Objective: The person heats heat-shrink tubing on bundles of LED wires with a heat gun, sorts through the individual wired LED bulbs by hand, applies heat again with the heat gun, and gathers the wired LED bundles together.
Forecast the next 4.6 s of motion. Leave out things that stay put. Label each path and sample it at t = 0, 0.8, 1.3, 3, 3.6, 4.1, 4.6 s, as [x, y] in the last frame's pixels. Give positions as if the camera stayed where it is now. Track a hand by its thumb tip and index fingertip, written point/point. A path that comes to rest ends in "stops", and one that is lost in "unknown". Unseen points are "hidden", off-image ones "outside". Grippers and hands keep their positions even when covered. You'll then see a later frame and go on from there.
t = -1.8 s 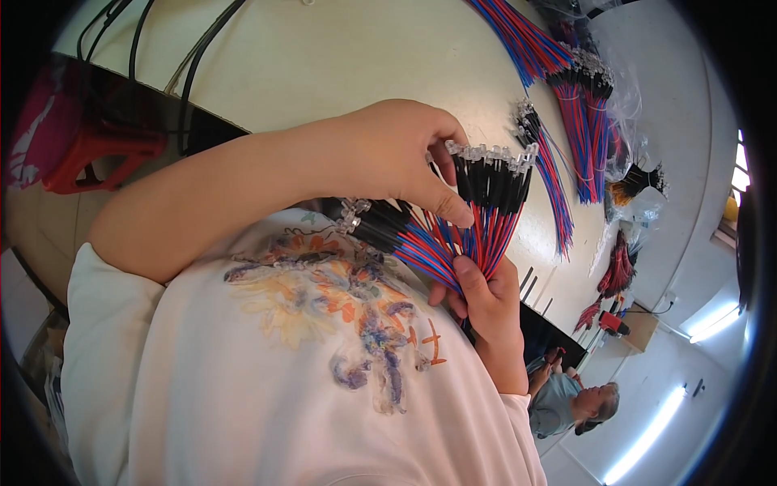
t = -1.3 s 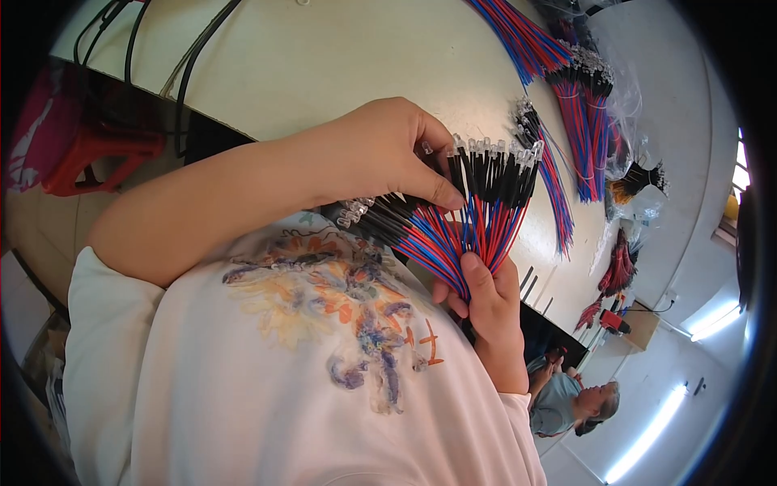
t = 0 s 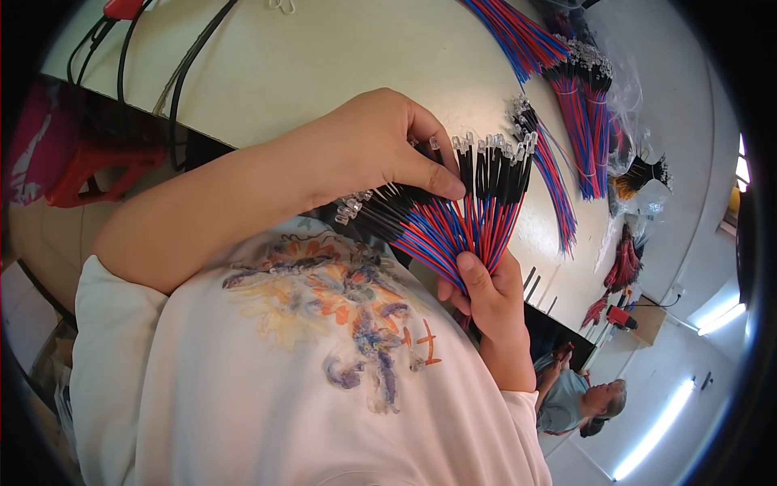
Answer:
large bundle of red and blue LED wires: [459, 233] [452, 239] [455, 237] [442, 235] stops
left hand: [457, 196]/[451, 185] [447, 213]/[444, 194] [448, 205]/[456, 169] [447, 183]/[461, 141] [450, 207]/[457, 182] [457, 190]/[450, 175] [452, 195]/[453, 172]
right hand: [466, 250]/[449, 238] [459, 256]/[442, 240] [462, 251]/[442, 245] [450, 249]/[434, 242] [460, 253]/[437, 248] stops

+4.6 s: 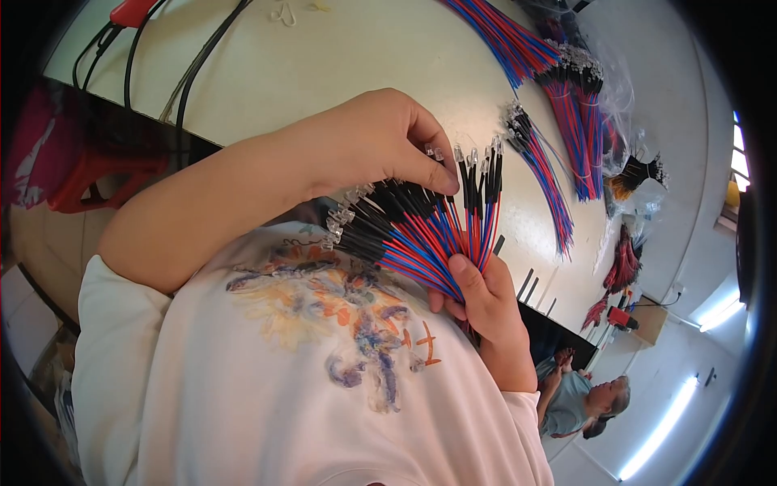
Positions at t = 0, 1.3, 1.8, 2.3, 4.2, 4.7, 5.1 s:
large bundle of red and blue LED wires: [442, 243] [426, 238] [425, 239] [422, 233] [417, 234] [412, 244] [412, 245]
left hand: [448, 199]/[449, 177] [453, 192]/[443, 175] [446, 203]/[435, 188] [444, 188]/[439, 176] [463, 174]/[440, 168] [453, 204]/[460, 188] [455, 196]/[458, 185]
right hand: [456, 253]/[431, 256] [444, 246]/[420, 246] [448, 243]/[413, 253] [448, 241]/[414, 251] [441, 244]/[414, 262] [436, 250]/[410, 270] [435, 254]/[410, 271]

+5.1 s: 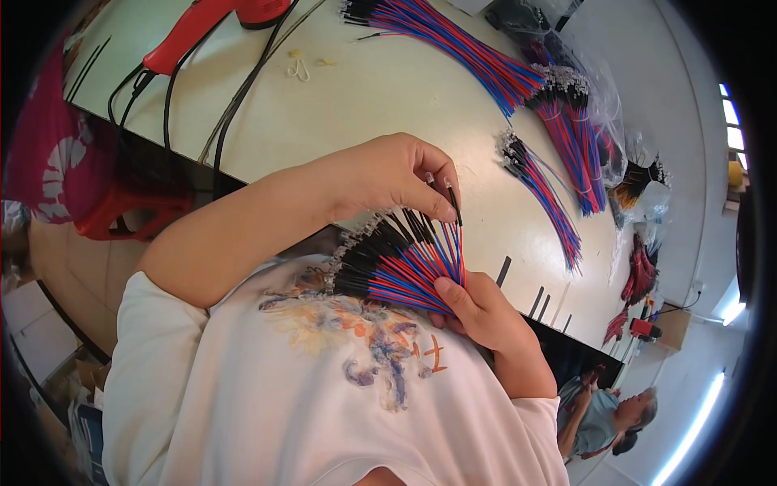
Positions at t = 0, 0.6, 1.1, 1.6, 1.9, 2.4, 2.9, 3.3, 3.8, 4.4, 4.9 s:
large bundle of red and blue LED wires: [420, 267] [456, 258] [466, 231] [464, 206] [464, 204] [463, 204] [466, 207] [469, 209] [467, 212] [465, 214] [457, 218]
red heat gun: [218, 11] [218, 11] outside [175, 174] [222, 260] [238, 287] [247, 291] [228, 166] [247, 154] [248, 155] [205, 182]
left hand: [453, 221]/[455, 212] [236, 28]/[225, 3] [210, 24]/outside [143, 136]/[191, 108] [262, 80]/[315, 81] [147, 152]/[215, 138] [143, 224]/[227, 202] [139, 266]/[234, 240] [137, 260]/[238, 228] [167, 257]/[247, 215] [377, 225]/[389, 203]
right hand: [441, 275]/[422, 293] [475, 259]/[448, 280] [487, 224]/[467, 262] [484, 197]/[463, 233] stops

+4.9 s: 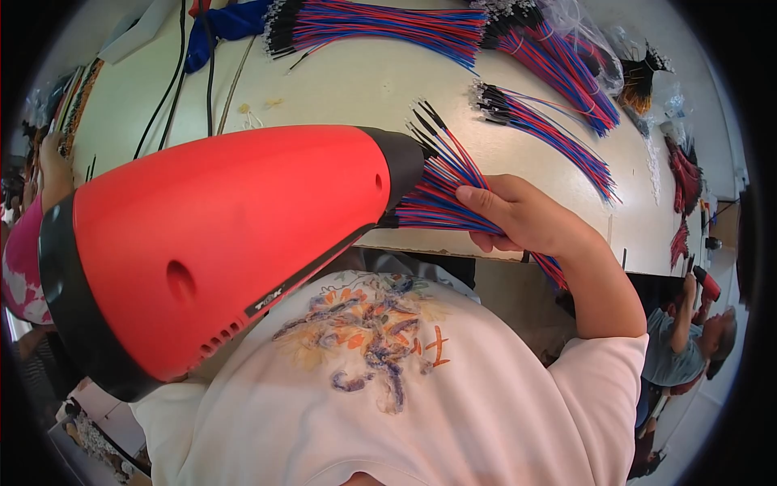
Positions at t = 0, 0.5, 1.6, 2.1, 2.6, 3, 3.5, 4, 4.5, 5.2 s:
large bundle of red and blue LED wires: [449, 194] [450, 203] [493, 147] [494, 154] [491, 152] [488, 150] [486, 147] [474, 155] [462, 129] [451, 146]
red heat gun: [225, 237] [229, 221] [179, 194] [217, 159] [262, 88] [275, 50] [282, 50] [270, 77] [185, 140] [231, 166]
left hand: [388, 225]/[399, 200] [306, 279]/[344, 226] [136, 345]/[220, 282] [146, 303]/[240, 253] [150, 168]/[263, 197] [162, 115]/[269, 156] [182, 85]/[276, 128] [196, 86]/[284, 142] [99, 278]/[208, 240] [180, 282]/[245, 255]
right hand: [464, 184]/[461, 216] [462, 194]/[456, 225] [495, 160]/[464, 118] [496, 163]/[458, 120] [495, 159]/[476, 133] [491, 161]/[467, 130] [484, 151]/[450, 128] [486, 155]/[447, 133] [457, 162]/[458, 136] [453, 149]/[454, 124]

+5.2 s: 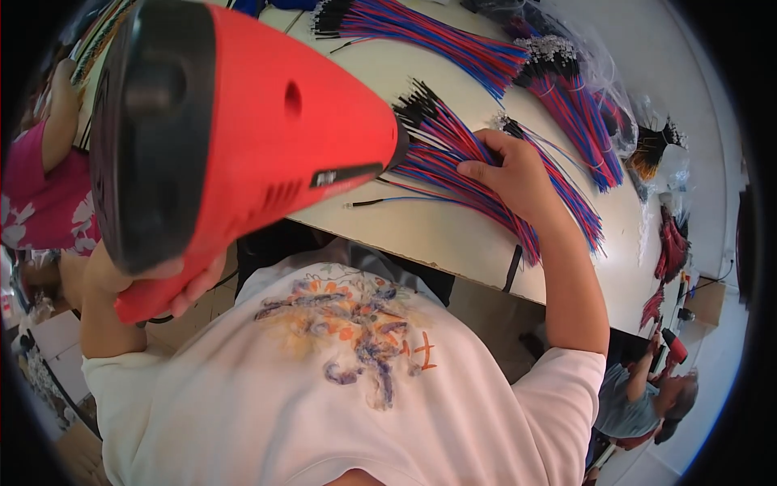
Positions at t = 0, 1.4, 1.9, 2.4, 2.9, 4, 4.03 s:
large bundle of red and blue LED wires: [459, 164] [465, 167] [431, 194] [473, 206] [465, 198] [497, 82] [493, 55]
red heat gun: [249, 134] [281, 71] [169, 209] [151, 244] [252, 122] [136, 57] [134, 59]
left hand: [172, 245]/[239, 228] [187, 122]/[266, 160] [137, 322]/[199, 251] [111, 331]/[201, 305] [169, 218]/[248, 205] [138, 140]/[130, 106] [132, 135]/[109, 99]
right hand: [461, 167]/[467, 143] [474, 203]/[500, 153] [445, 256]/[473, 197] [477, 255]/[459, 217] [482, 237]/[442, 222] [505, 145]/[500, 137] [506, 109]/[508, 94]

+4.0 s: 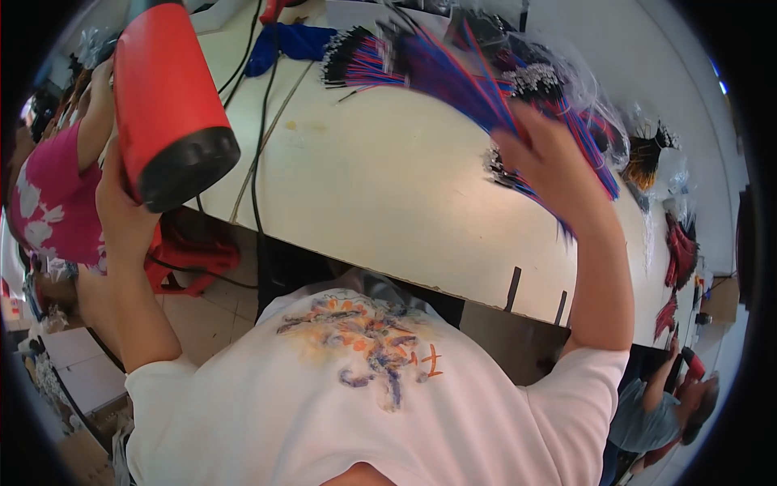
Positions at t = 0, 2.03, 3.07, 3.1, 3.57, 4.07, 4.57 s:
large bundle of red and blue LED wires: [476, 97] [394, 80] stops
red heat gun: [172, 103] [220, 105] stops
small bundle of red and blue LED wires: [507, 176] [449, 247] [413, 215] [411, 223] [404, 225] [408, 241] [423, 235]
left hand: [171, 169]/[148, 135] [401, 257]/[413, 237] [341, 123]/[414, 94] [366, 126]/[429, 103] [396, 126]/[432, 144] [400, 160]/[452, 169] [406, 166]/[430, 172]
right hand: [493, 144]/[495, 129] [444, 245]/[447, 220] [385, 199]/[392, 212] [383, 202]/[390, 215] [372, 205]/[386, 221] [371, 219]/[378, 228] [389, 194]/[391, 211]

